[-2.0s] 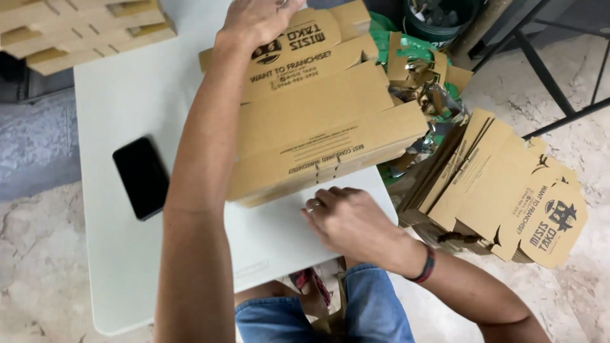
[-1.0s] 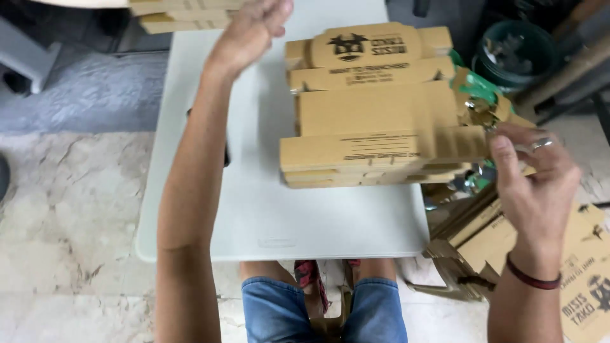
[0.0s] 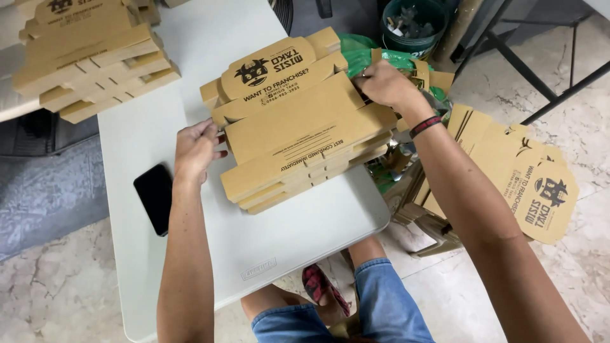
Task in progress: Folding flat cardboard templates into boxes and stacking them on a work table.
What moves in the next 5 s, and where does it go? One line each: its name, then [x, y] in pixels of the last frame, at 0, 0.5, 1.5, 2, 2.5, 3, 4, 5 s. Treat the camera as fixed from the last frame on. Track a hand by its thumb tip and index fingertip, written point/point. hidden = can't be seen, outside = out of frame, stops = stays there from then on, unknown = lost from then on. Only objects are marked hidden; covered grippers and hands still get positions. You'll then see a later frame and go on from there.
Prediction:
bundle of flat printed cardboard box templates: [510, 176] [510, 176] [510, 176] [510, 176] [510, 176] [497, 176] [513, 182] [486, 180]
left hand: [215, 126]/[212, 119] [216, 124]/[211, 117] [269, 50]/[271, 52] unknown
right hand: [358, 80]/[365, 94] [360, 80]/[371, 88] [349, 174]/[356, 182] [330, 171]/[339, 179] [324, 176]/[325, 174] [562, 200]/[589, 209] [555, 197]/[551, 201] [534, 201]/[549, 206]

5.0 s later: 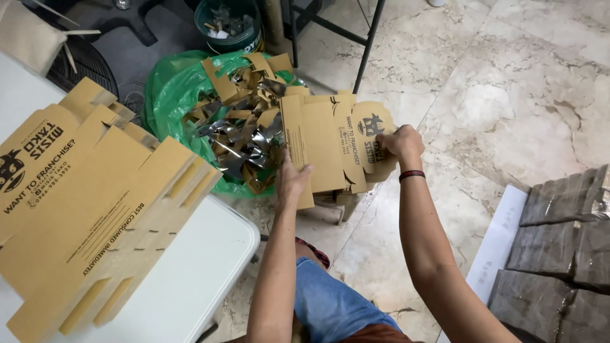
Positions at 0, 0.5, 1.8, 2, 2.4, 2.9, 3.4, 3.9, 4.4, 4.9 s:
bundle of flat printed cardboard box templates: [337, 145] [338, 143] [352, 135] [345, 156] [164, 298] [91, 328] [121, 291] [116, 324] outside outside
left hand: [312, 165]/[284, 150] [311, 165]/[285, 150] [305, 158]/[270, 125] [279, 191]/[193, 168] outside outside outside outside outside outside
right hand: [378, 144]/[392, 141] [374, 142]/[388, 145] [387, 141]/[385, 121] [428, 144]/[407, 116] [134, 337]/[151, 224] outside [16, 293]/[3, 245] outside outside outside

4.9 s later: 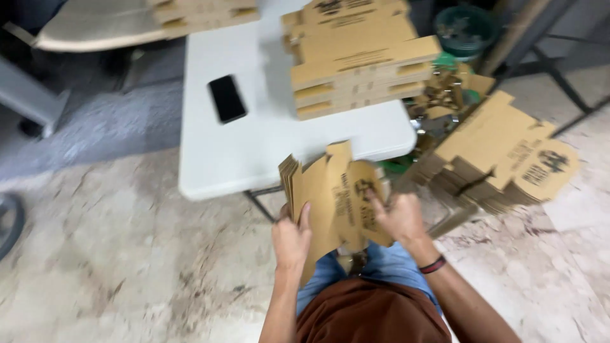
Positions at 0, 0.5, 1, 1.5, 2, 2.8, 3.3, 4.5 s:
bundle of flat printed cardboard box templates: [334, 205] [323, 231] [328, 241] [321, 247] [314, 247] [316, 247] [321, 254] [323, 253]
left hand: [309, 203]/[296, 209] [283, 226]/[276, 208] [238, 232]/[244, 223] [319, 188]/[320, 206] [307, 204]/[307, 214] [299, 192]/[293, 211] [283, 213]/[274, 238] [269, 217]/[267, 246]
right hand: [367, 202]/[382, 218] [357, 182]/[356, 161] [326, 204]/[350, 207] [320, 217]/[344, 218] [312, 220]/[342, 222] [312, 226]/[339, 226] [340, 227]/[349, 211] [367, 238]/[355, 212]

